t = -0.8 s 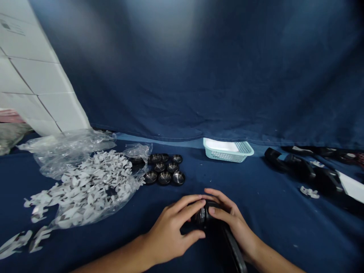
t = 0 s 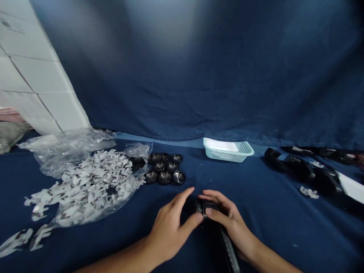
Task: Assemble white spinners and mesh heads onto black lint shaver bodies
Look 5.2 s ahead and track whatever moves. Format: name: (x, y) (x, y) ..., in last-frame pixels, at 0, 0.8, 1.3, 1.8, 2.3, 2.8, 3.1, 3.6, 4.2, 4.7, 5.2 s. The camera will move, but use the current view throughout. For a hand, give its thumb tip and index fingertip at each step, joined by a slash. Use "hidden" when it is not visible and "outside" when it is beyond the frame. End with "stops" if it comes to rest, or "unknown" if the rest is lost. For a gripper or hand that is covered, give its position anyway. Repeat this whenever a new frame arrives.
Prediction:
black lint shaver body: (220, 237) (216, 235) (214, 239) (214, 240) (215, 239) (222, 246) (210, 237) (204, 226) (207, 231) (213, 244) (214, 249)
round metal mesh head with black rim: (198, 208) (194, 209) (192, 215) (191, 211) (195, 214) (197, 220) (189, 214) (182, 213) (183, 221) (187, 236) (189, 246)
left hand: (200, 218)/(196, 190) (196, 226)/(192, 191) (196, 235)/(193, 192) (198, 225)/(193, 193) (204, 232)/(200, 207) (213, 254)/(201, 204) (200, 233)/(188, 198) (200, 241)/(192, 199) (199, 260)/(198, 213) outside/(205, 227) outside/(211, 242)
right hand: (207, 208)/(204, 193) (204, 213)/(201, 197) (201, 216)/(199, 201) (200, 216)/(197, 203) (204, 215)/(203, 197) (211, 206)/(201, 191) (214, 211)/(191, 205) (207, 226)/(196, 207) (210, 227)/(195, 206) (202, 211)/(190, 225) (202, 217)/(190, 231)

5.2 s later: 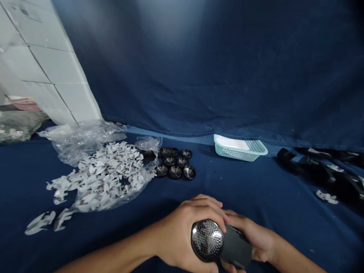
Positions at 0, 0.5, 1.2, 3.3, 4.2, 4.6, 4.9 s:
black lint shaver body: (231, 245) (232, 251) (224, 230) (223, 240) (225, 241) (221, 241) (215, 242)
round metal mesh head with black rim: (207, 240) (207, 249) (204, 205) (205, 223) (207, 224) (204, 217) (205, 211)
left hand: outside/(230, 237) outside/(233, 248) (221, 238)/(212, 187) (226, 255)/(222, 213) (228, 255)/(221, 210) (222, 244)/(219, 206) (224, 233)/(216, 199)
right hand: (217, 212)/(203, 225) (214, 218)/(200, 229) (220, 199)/(206, 235) (216, 228)/(207, 220) (219, 234)/(212, 218) unknown

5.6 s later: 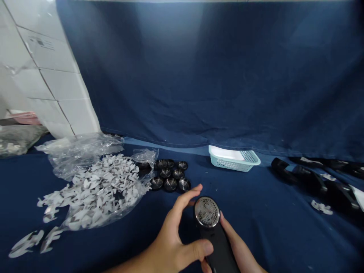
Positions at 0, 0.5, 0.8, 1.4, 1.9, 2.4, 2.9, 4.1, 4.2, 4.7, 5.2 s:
black lint shaver body: (217, 243) (216, 243) (218, 236) (215, 239) (221, 231) (216, 235) (217, 234) (216, 238) (216, 238) (216, 238) (216, 242)
round metal mesh head with black rim: (207, 212) (205, 212) (211, 202) (188, 209) (188, 201) (188, 212) stops
white three-blade spinner: hidden hidden hidden (204, 208) (214, 200) (206, 205) (207, 205) (203, 209) (204, 208) (203, 210) (201, 215)
left hand: (210, 246)/(199, 196) (206, 237)/(198, 192) (199, 223)/(194, 197) (195, 218)/(192, 191) (192, 206)/(187, 194) (194, 225)/(194, 210) (196, 230)/(203, 211) (202, 248)/(205, 219) (198, 239)/(203, 215) (200, 238)/(204, 205) (202, 254)/(205, 222)
right hand: (210, 224)/(199, 222) (213, 215)/(205, 253) (215, 210)/(200, 243) (219, 210)/(200, 237) (226, 206)/(202, 232) (219, 206)/(200, 238) (219, 207)/(202, 240) (218, 208)/(198, 244) (219, 208)/(198, 245) (218, 209)/(199, 248) (218, 210)/(200, 240)

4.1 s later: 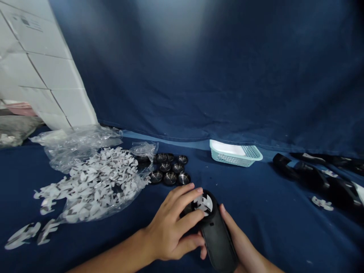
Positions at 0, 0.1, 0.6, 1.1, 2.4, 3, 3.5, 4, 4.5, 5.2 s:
left hand: (201, 244)/(205, 215) (198, 235)/(203, 211) (200, 234)/(205, 200) (202, 251)/(206, 218) (200, 230)/(201, 201) (208, 250)/(207, 210) (203, 219)/(198, 191) (197, 210)/(196, 190) (197, 205)/(196, 188) (200, 225)/(200, 200)
right hand: (218, 204)/(197, 239) (219, 203)/(198, 240) (219, 204)/(199, 243) (218, 206)/(199, 235) (219, 204)/(199, 243) (219, 205)/(199, 244) (217, 204)/(198, 244) (219, 203)/(197, 244) (216, 205)/(196, 248) (219, 205)/(200, 242)

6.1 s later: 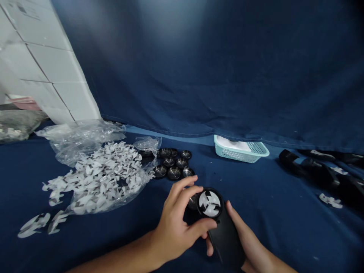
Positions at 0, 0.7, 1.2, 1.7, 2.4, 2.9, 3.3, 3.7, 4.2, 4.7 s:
black lint shaver body: (222, 231) (225, 223) (222, 227) (223, 234) (214, 236) (226, 229) (231, 228) (227, 223) (225, 222) (221, 222)
round metal mesh head with black rim: (193, 202) (192, 192) (195, 196) (207, 211) (199, 206) (218, 203) (217, 203) (210, 218) (215, 191) (212, 190)
white three-blade spinner: (210, 203) (217, 193) (211, 199) hidden hidden hidden hidden hidden hidden hidden
left hand: (209, 218)/(202, 190) (196, 200)/(201, 180) (200, 210)/(192, 208) (211, 227)/(213, 198) (215, 223)/(206, 188) (209, 224)/(226, 185) (230, 231)/(225, 188) (231, 205)/(215, 226) (224, 212)/(225, 180) (216, 192)/(215, 172)
right hand: (226, 199)/(204, 238) (227, 196)/(206, 224) (223, 197)/(202, 230) (223, 202)/(201, 224) (227, 218)/(209, 204) (244, 216)/(215, 196) (245, 244)/(236, 195) (230, 242)/(252, 226) (235, 224)/(229, 188) (235, 213)/(222, 187)

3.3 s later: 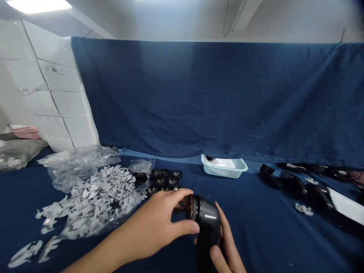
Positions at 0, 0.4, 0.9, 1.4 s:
black lint shaver body: (209, 234) (204, 228) (206, 231) (204, 233)
round metal mesh head with black rim: (192, 208) (185, 217) (193, 200) (192, 201)
left hand: (199, 227)/(199, 197) (198, 205)/(191, 227) (198, 215)/(201, 192) (194, 201)/(195, 186)
right hand: (216, 243)/(215, 206) (209, 248)/(218, 225) (212, 230)/(211, 201) (211, 221)/(207, 202)

